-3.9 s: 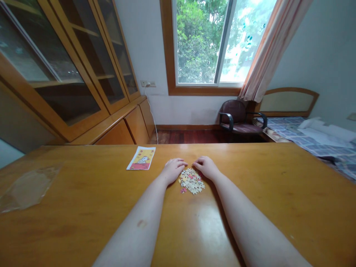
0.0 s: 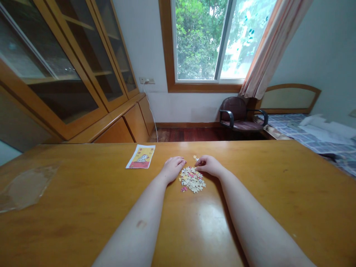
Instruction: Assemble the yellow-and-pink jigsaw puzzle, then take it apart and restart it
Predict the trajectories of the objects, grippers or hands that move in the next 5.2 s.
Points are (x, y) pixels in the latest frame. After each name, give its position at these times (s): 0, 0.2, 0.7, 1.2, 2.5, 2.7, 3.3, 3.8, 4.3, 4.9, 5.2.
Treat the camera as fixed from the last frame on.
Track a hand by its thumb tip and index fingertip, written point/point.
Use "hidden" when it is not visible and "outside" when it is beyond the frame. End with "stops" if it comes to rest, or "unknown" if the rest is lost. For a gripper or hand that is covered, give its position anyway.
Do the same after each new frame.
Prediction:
right hand: (196, 170)/(196, 167) (196, 169)/(196, 168) (199, 162)/(198, 162) (193, 171)/(192, 169) (192, 171)/(194, 169) (194, 163)/(196, 163) (195, 164)/(190, 163) (192, 165)/(192, 164) (196, 160)/(196, 161) (202, 158)/(200, 159) (203, 158)/(199, 159)

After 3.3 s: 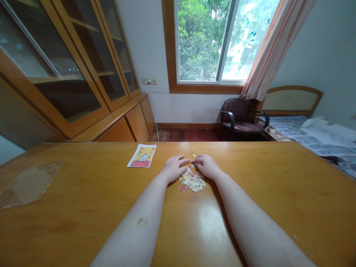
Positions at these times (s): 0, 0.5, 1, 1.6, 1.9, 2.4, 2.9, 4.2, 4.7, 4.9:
right hand: (196, 164)/(191, 163) (193, 165)/(193, 164) (197, 160)/(196, 161) (203, 158)/(201, 159) (204, 158)/(200, 159) (198, 164)/(193, 164) (190, 170)/(190, 168) (201, 160)/(196, 163) (196, 165)/(191, 166) (195, 166)/(191, 168)

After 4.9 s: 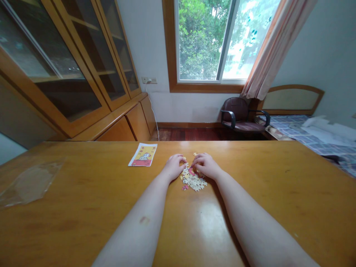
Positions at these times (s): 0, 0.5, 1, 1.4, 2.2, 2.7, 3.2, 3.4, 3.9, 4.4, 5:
left hand: (185, 165)/(186, 163) (186, 165)/(188, 163) (186, 166)/(186, 164) (179, 162)/(185, 162) (179, 163)/(187, 161) (180, 162)/(186, 160) (180, 162)/(187, 161) (182, 167)/(189, 169) (185, 171)/(190, 169) (186, 165)/(189, 164) (181, 165)/(187, 169)
right hand: (196, 165)/(192, 168) (193, 166)/(192, 168) (198, 156)/(198, 160) (197, 155)/(198, 161) (191, 166)/(188, 166) (199, 155)/(197, 159) (195, 159)/(192, 159) (195, 158)/(193, 161) (196, 157)/(195, 159) (194, 159)/(191, 162) (196, 156)/(194, 161)

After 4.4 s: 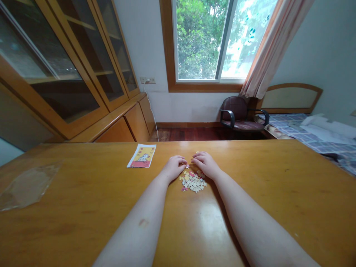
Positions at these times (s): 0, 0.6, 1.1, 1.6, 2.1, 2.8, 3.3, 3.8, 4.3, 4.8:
pink puzzle piece: hidden hidden hidden hidden hidden hidden (190, 168) (190, 167) (186, 166) (184, 163)
left hand: (186, 165)/(188, 164) (180, 165)/(187, 169) (177, 164)/(184, 167) (178, 164)/(186, 162) (177, 164)/(186, 162) (180, 166)/(189, 166) (180, 167)/(189, 167) (180, 165)/(188, 167) stops

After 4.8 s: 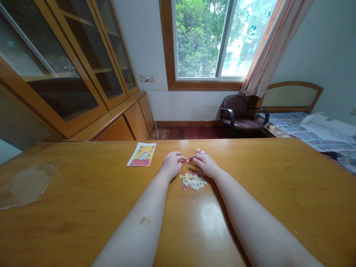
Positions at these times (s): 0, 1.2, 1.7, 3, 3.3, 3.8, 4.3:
right hand: (192, 159)/(189, 161) (194, 157)/(197, 166) (196, 156)/(196, 163) (195, 162)/(193, 162) (194, 166)/(189, 164) (196, 163)/(193, 162) (195, 164)/(191, 165)

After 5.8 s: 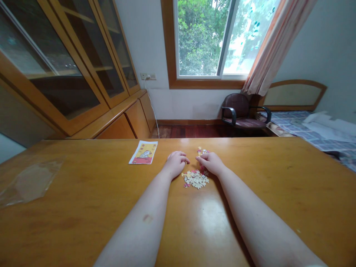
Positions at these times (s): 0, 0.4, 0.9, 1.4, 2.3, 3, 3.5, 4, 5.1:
yellow puzzle piece: hidden hidden (187, 173) (188, 172) (190, 163) (187, 160) (187, 160) (187, 160) hidden
left hand: (184, 162)/(190, 163) (182, 162)/(187, 164) (179, 158)/(185, 157) (179, 158)/(185, 158) (184, 162)/(190, 163) (181, 159)/(186, 159) (180, 159)/(186, 159) (181, 160)/(186, 159) (183, 161)/(189, 164)
right hand: (196, 157)/(202, 167) (200, 152)/(202, 160) (187, 178)/(187, 173) (188, 176)/(187, 172) (193, 164)/(191, 165) (190, 175)/(189, 171) (191, 164)/(189, 163) (194, 162)/(191, 163) (192, 162)/(193, 169)

